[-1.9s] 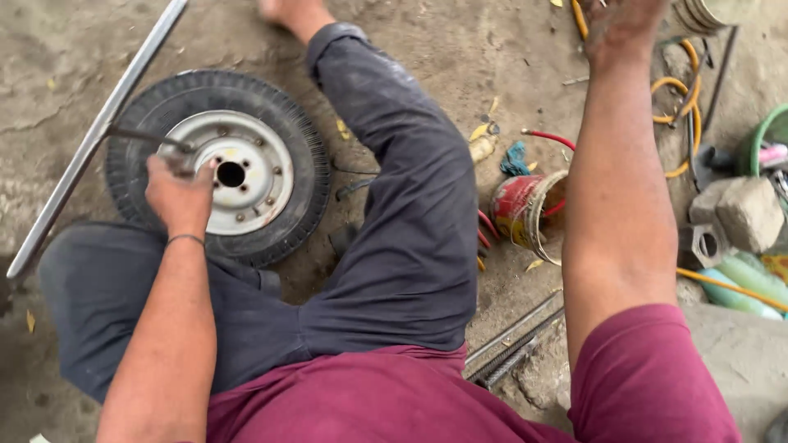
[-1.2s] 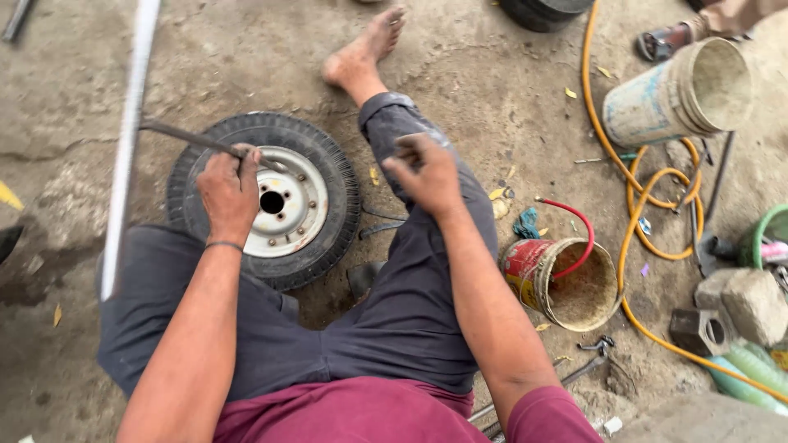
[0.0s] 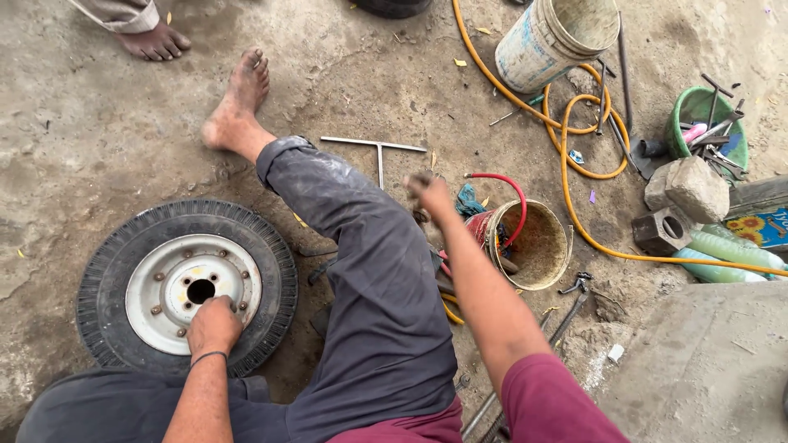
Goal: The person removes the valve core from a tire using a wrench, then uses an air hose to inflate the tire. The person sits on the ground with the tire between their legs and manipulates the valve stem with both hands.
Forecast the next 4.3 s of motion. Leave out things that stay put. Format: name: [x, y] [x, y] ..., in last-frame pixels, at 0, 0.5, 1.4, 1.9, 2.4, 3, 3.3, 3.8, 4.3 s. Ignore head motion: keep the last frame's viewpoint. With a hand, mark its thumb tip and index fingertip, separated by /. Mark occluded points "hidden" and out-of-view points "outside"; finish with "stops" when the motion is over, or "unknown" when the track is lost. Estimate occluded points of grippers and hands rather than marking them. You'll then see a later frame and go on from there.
spark plug: hidden hidden hidden hidden hidden [136, 95] [151, 118] [191, 146] [219, 137]
yellow air hose: [566, 129] [566, 129] [566, 129] [566, 129] [566, 129] [566, 129] [566, 129] [384, 73] [380, 81]
left hand: [233, 308]/[233, 299] [228, 313]/[228, 307] [238, 267]/[230, 266] unknown
right hand: [403, 178]/[409, 176] outside [352, 110]/[350, 114] [309, 165]/[313, 157] [309, 164]/[313, 160] [310, 170]/[313, 166] stops

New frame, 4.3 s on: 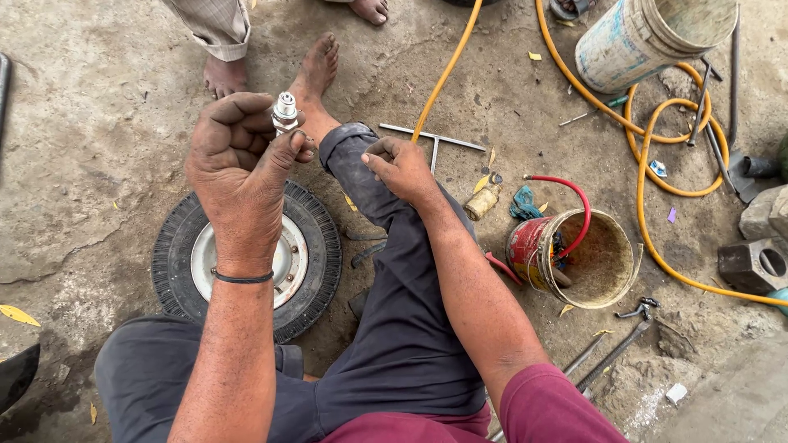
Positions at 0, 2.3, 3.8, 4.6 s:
yellow air hose: [448, 71] [412, 84] [358, 155] [400, 106]
right hand: [366, 157]/[369, 154] [345, 176]/[351, 163] [287, 286]/[270, 263] [527, 189]/[481, 175]

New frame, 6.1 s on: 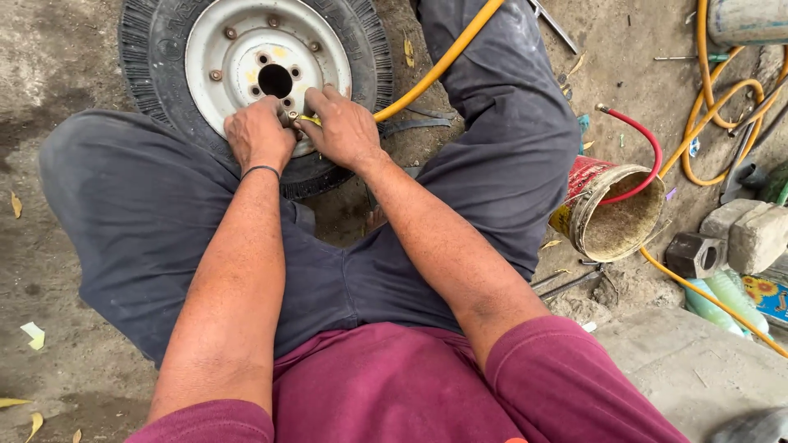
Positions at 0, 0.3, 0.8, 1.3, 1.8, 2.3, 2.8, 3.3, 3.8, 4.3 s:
yellow air hose: [441, 66] [440, 66] [435, 75] [435, 72] [485, 10] [459, 13] outside outside outside outside
left hand: [291, 128]/[284, 120] [280, 130]/[282, 112] [277, 127]/[279, 114] [276, 130]/[279, 113] [280, 99]/[283, 102] [285, 64]/[289, 62] [120, 63]/[58, 39] [181, 44]/[147, 19] [235, 77]/[238, 67] [232, 94]/[239, 80]
right hand: [300, 123]/[313, 107] [301, 133]/[306, 118] [320, 174]/[295, 107] [324, 199]/[293, 105] [326, 189]/[293, 105] [316, 169]/[292, 99] [287, 151]/[228, 75] [309, 148]/[274, 91] [324, 183]/[286, 93] [331, 189]/[288, 102]

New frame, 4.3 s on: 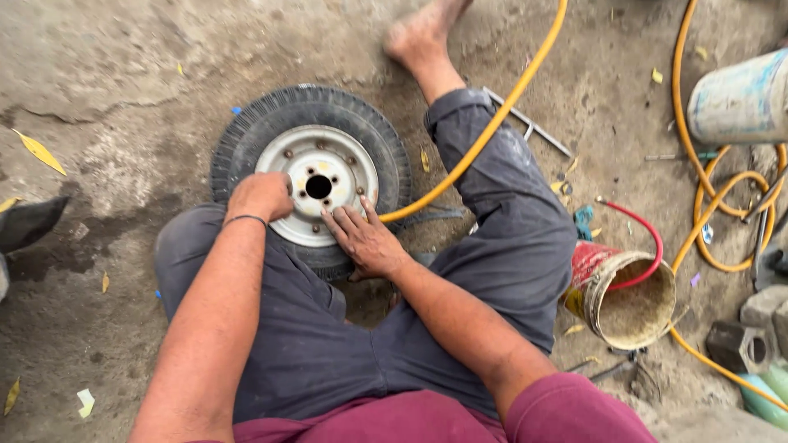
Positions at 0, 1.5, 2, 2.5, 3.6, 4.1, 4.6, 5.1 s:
yellow air hose: [490, 130] [477, 148] [476, 148] [476, 149] [474, 151] stops

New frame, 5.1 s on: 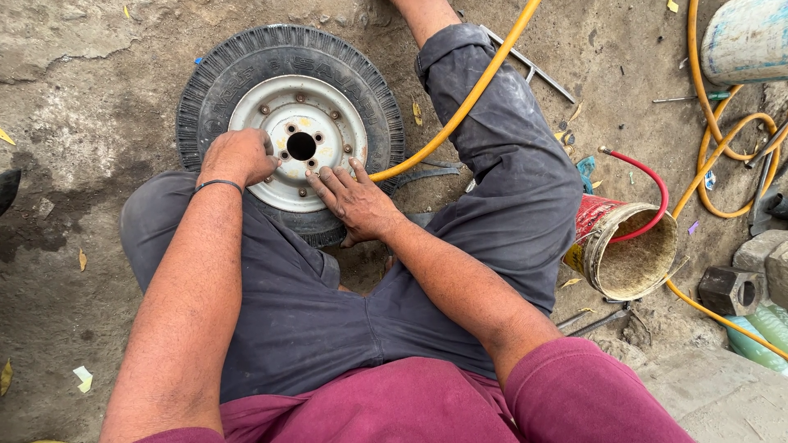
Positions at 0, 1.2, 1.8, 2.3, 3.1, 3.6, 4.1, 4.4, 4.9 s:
yellow air hose: [472, 97] [470, 100] [470, 100] [470, 100] [467, 106] [464, 113] [444, 124] [450, 122] [466, 102]
left hand: [275, 167]/[268, 153] [275, 167]/[268, 154] [275, 167]/[268, 154] [274, 167]/[268, 155] [275, 166]/[270, 153] [277, 163]/[270, 148] [274, 168]/[270, 152] [292, 181]/[289, 166] [313, 183]/[304, 185]
right hand: [350, 254]/[309, 172] [349, 255]/[309, 173] [349, 255]/[309, 173] [349, 254]/[309, 173] [351, 255]/[309, 177] [340, 245]/[311, 172] [326, 200]/[326, 181] [330, 181]/[335, 171] [340, 182]/[333, 175]

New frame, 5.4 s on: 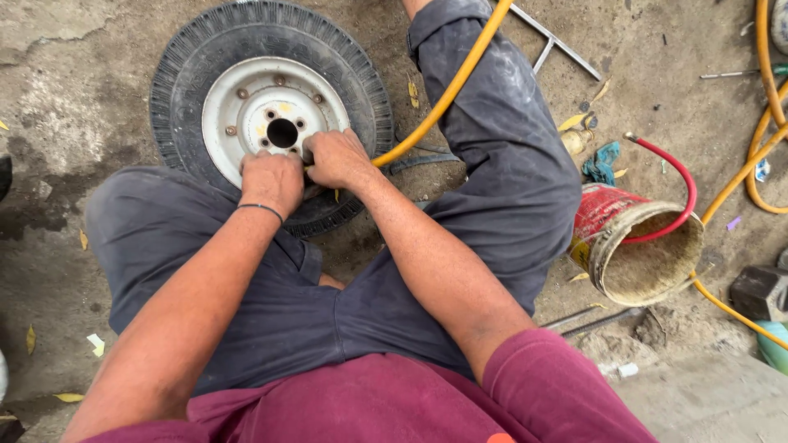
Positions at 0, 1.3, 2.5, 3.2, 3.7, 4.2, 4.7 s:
yellow air hose: [453, 89] [453, 92] [459, 79] [485, 25] stops

